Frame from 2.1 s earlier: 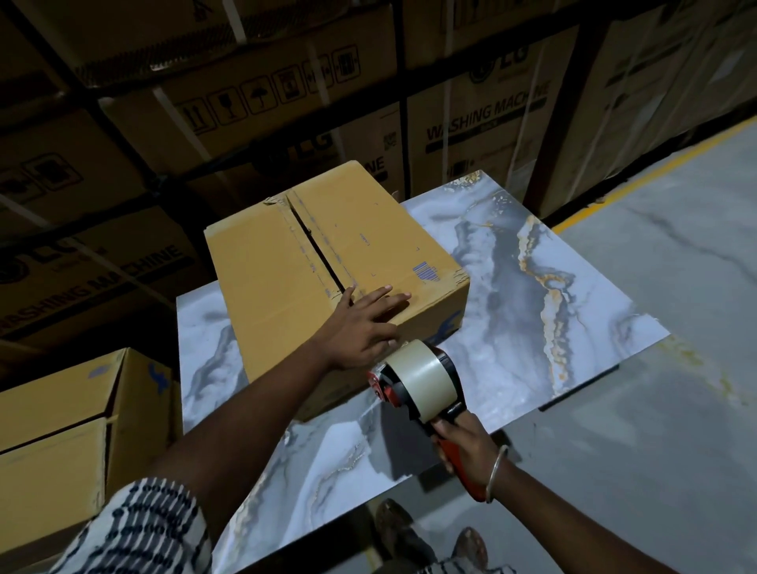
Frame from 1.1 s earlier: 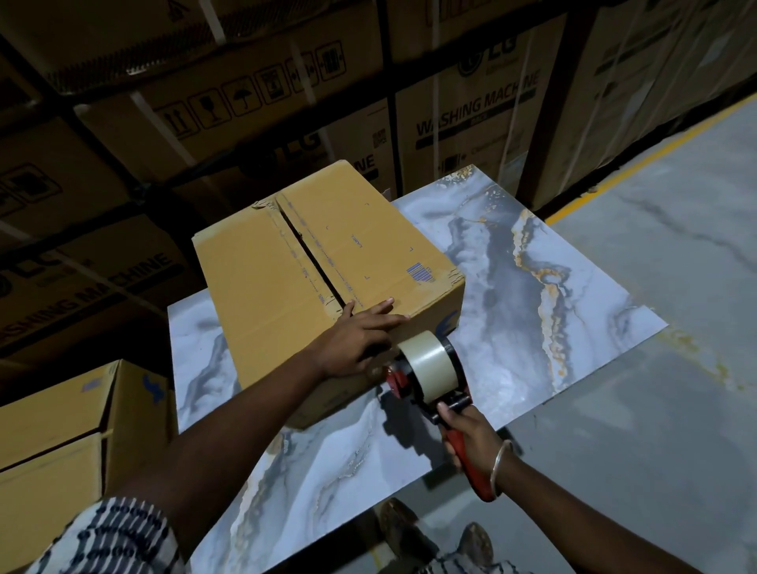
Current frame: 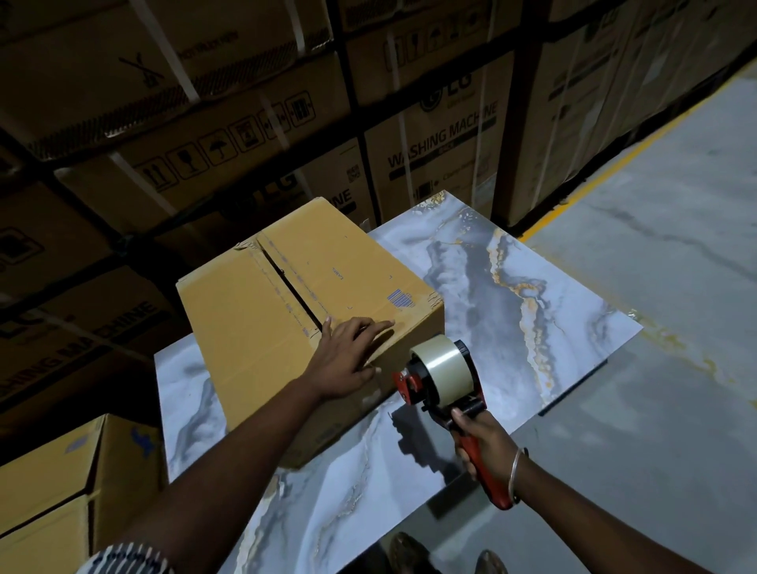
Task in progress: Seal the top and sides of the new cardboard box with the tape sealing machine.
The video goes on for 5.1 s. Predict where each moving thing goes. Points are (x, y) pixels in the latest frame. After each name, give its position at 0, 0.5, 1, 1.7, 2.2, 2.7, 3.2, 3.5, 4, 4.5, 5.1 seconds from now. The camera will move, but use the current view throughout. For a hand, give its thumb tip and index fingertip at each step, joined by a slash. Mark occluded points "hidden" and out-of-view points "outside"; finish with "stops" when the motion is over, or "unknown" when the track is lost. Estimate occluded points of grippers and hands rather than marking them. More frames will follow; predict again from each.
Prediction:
brown cardboard box: (307, 314) (307, 316) (321, 318) (350, 339) (363, 337) (378, 315) stops
red and black tape dispenser: (447, 391) (447, 387) (439, 343) (405, 329) (379, 344) (302, 344) (243, 339) (240, 340) (238, 343) (234, 344) (231, 339)
left hand: (384, 365)/(387, 318) (385, 369)/(332, 341) (379, 378)/(356, 341) (353, 422)/(295, 430) (357, 409)/(303, 419) (312, 398)/(288, 378) (207, 346)/(227, 366) (227, 354)/(235, 357) (230, 361)/(228, 362) (216, 343)/(215, 344) (206, 316)/(211, 324)
right hand: (449, 411)/(447, 440) (445, 411)/(448, 430) (435, 368)/(437, 398) (399, 362)/(404, 385) (378, 375)/(392, 398) (300, 364)/(317, 396) (235, 366)/(272, 389) (232, 366)/(270, 391) (240, 362)/(268, 392) (233, 358)/(258, 392) (223, 355)/(261, 386)

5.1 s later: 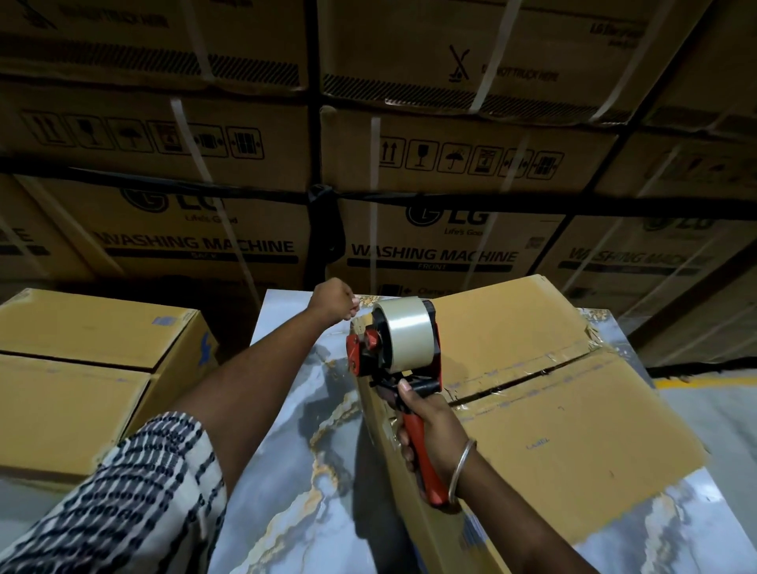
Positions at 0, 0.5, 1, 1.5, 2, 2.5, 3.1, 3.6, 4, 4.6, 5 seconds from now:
brown cardboard box: (518, 411) (518, 411) (518, 411) (518, 411) (508, 418) (518, 411) (520, 410) (523, 410) (521, 409) (522, 380) (523, 381)
red and black tape dispenser: (403, 363) (399, 364) (400, 364) (398, 363) (416, 406) (428, 388) (428, 389) (449, 446) (450, 442) (462, 409) (477, 450)
left hand: (354, 300)/(352, 310) (354, 310)/(356, 317) (358, 304)/(356, 318) (350, 321)/(349, 335) (357, 311)/(363, 327) (363, 296)/(362, 308) (381, 353)/(386, 327) (388, 352)/(389, 327) (403, 394)/(403, 385) (403, 358)/(422, 349) (420, 374)/(438, 362)
right hand: (394, 378)/(402, 429) (392, 384)/(388, 424) (390, 378)/(385, 423) (394, 378)/(384, 422) (409, 428)/(413, 465) (426, 407)/(419, 452) (426, 404)/(427, 457) (444, 475)/(444, 500) (450, 469)/(438, 500) (460, 429)/(474, 482) (474, 477)/(461, 519)

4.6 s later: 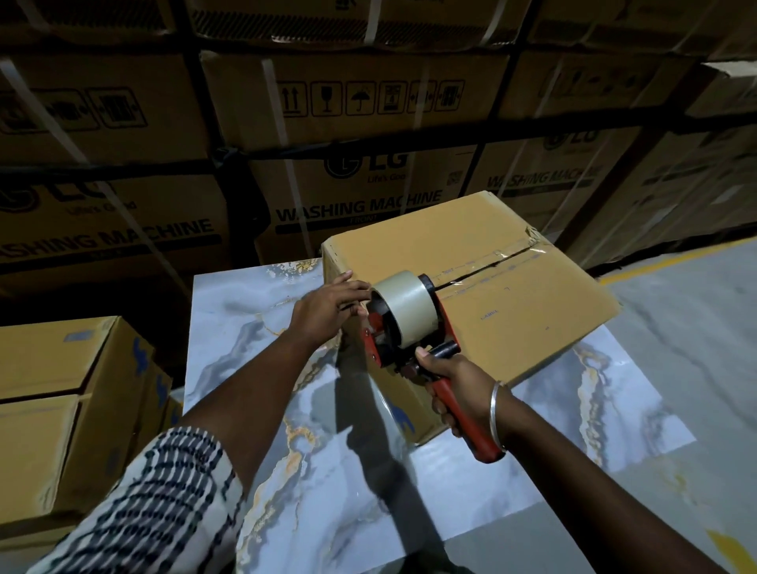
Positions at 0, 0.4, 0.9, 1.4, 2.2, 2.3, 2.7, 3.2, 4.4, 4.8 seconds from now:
brown cardboard box: (464, 303) (464, 303) (461, 298) (457, 286) (456, 286) (458, 286) (461, 284) (459, 281) (475, 287) (473, 287)
red and black tape dispenser: (412, 334) (432, 366) (430, 358) (438, 368) (442, 370) (441, 371) (460, 400) (463, 397) (484, 464) (482, 460)
left hand: (352, 308)/(368, 295) (369, 317)/(384, 302) (383, 335)/(382, 331) (373, 317)/(387, 299) (399, 353)/(399, 335) (392, 351)/(399, 333) (412, 358)/(421, 323) (413, 362)/(422, 346) (416, 370)/(437, 339) (456, 391)/(458, 392)
right hand: (414, 352)/(434, 393) (433, 388)/(430, 429) (434, 379)/(466, 419) (443, 389)/(487, 423) (443, 392)/(486, 429) (444, 393)/(486, 433) (461, 429)/(499, 473) (466, 421)/(499, 448) (488, 496)/(473, 488) (487, 497)/(484, 500)

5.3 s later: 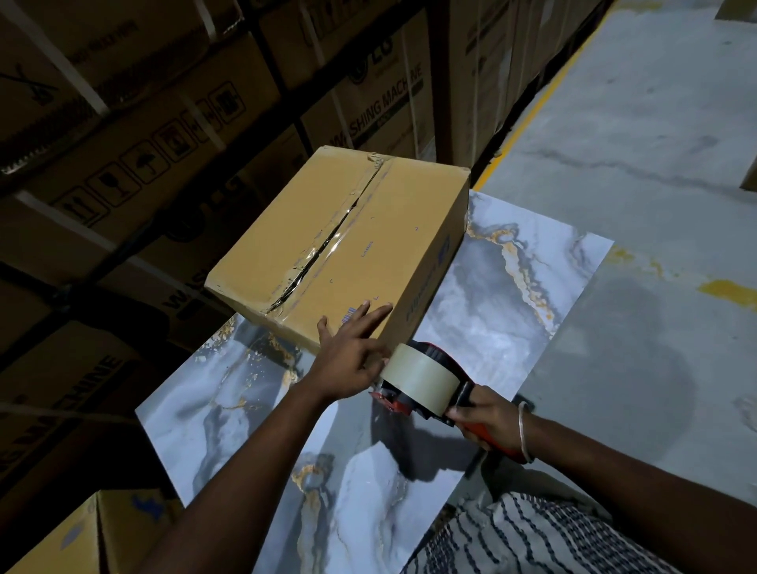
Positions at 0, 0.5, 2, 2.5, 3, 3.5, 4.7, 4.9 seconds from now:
brown cardboard box: (345, 257) (345, 257) (342, 257) (342, 260) (353, 299) (366, 301) (361, 309) (346, 315)
red and black tape dispenser: (428, 388) (433, 393) (454, 322) (439, 294) (380, 285) (352, 289) (335, 312) (320, 327)
left hand: (385, 358)/(392, 355) (379, 357)/(378, 360) (386, 344)/(382, 296) (383, 345)/(375, 295) (337, 416)/(339, 370) (268, 424)/(252, 401) (306, 467)/(271, 424) (293, 489)/(264, 440)
right hand: (444, 410)/(454, 415) (451, 418)/(456, 418) (466, 348)/(472, 353) (445, 320)/(446, 324) (389, 317)/(387, 319) (349, 319)/(347, 323) (342, 327)/(354, 364) (322, 351)/(350, 378)

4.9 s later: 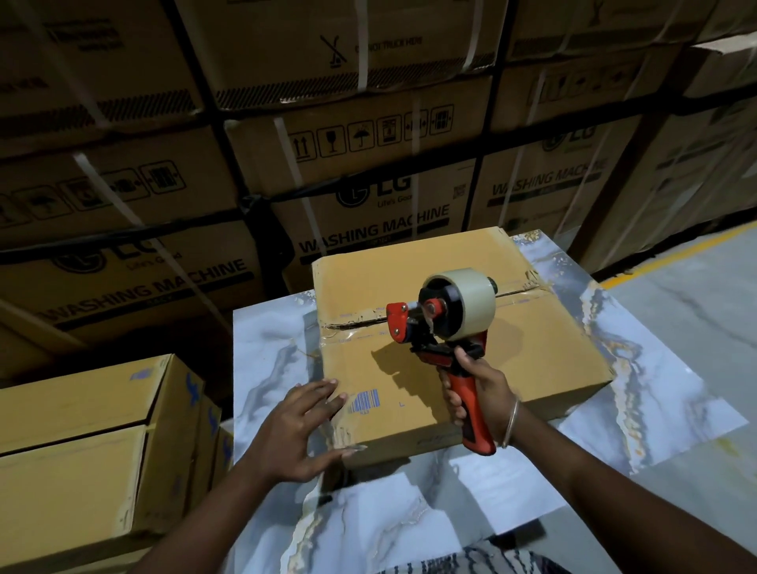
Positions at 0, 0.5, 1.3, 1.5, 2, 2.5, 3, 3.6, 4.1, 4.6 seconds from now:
red and black tape dispenser: (452, 331) (491, 308) (570, 265) (575, 262) (571, 253) (575, 244) (567, 235) (565, 234) (561, 232) (600, 268)
left hand: (348, 448)/(344, 394) (417, 302)/(425, 321) (499, 270)/(513, 284) (494, 289)/(502, 290) (495, 261)/(501, 262) (499, 212)/(498, 221) (490, 221)/(483, 225) (488, 218)/(473, 234) (493, 222)/(483, 233) (494, 224)/(483, 231)
right hand: (449, 351)/(447, 388) (501, 329)/(496, 362) (581, 278)/(581, 313) (585, 276)/(585, 312) (572, 266)/(577, 300) (572, 253)/(574, 289) (565, 242)/(562, 279) (563, 242)/(567, 277) (559, 243)/(568, 273) (600, 284)/(618, 315)

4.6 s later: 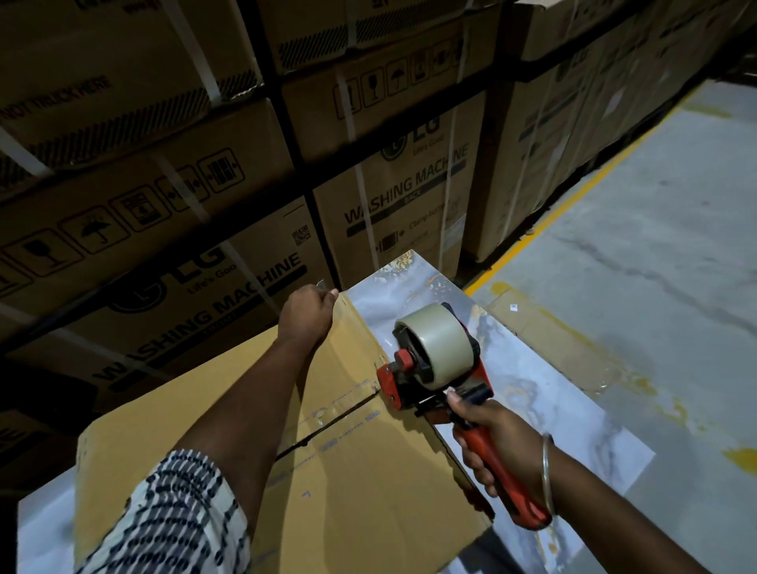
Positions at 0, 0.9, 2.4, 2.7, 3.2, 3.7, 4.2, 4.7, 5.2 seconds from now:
brown cardboard box: (290, 450) (276, 443) (255, 454) (254, 457) (246, 459) (233, 457) (222, 462) stops
red and black tape dispenser: (440, 370) (404, 343) (421, 376) (454, 411) (447, 403) (467, 419) (459, 412) (484, 460) (486, 460)
left hand: (332, 290)/(327, 296) (351, 333)/(359, 330) (368, 358)/(369, 353) (365, 359)/(375, 355) (393, 389)/(384, 389) (387, 377)/(404, 382) (398, 389)/(398, 392) (428, 407)/(439, 407) (431, 412)/(426, 415)
right hand: (444, 395)/(471, 446) (409, 363)/(434, 408) (428, 398)/(445, 441) (468, 443)/(477, 488) (460, 429)/(465, 475) (483, 456)/(500, 497) (467, 444)/(469, 491) (497, 508)/(491, 530) (501, 500)/(519, 547)

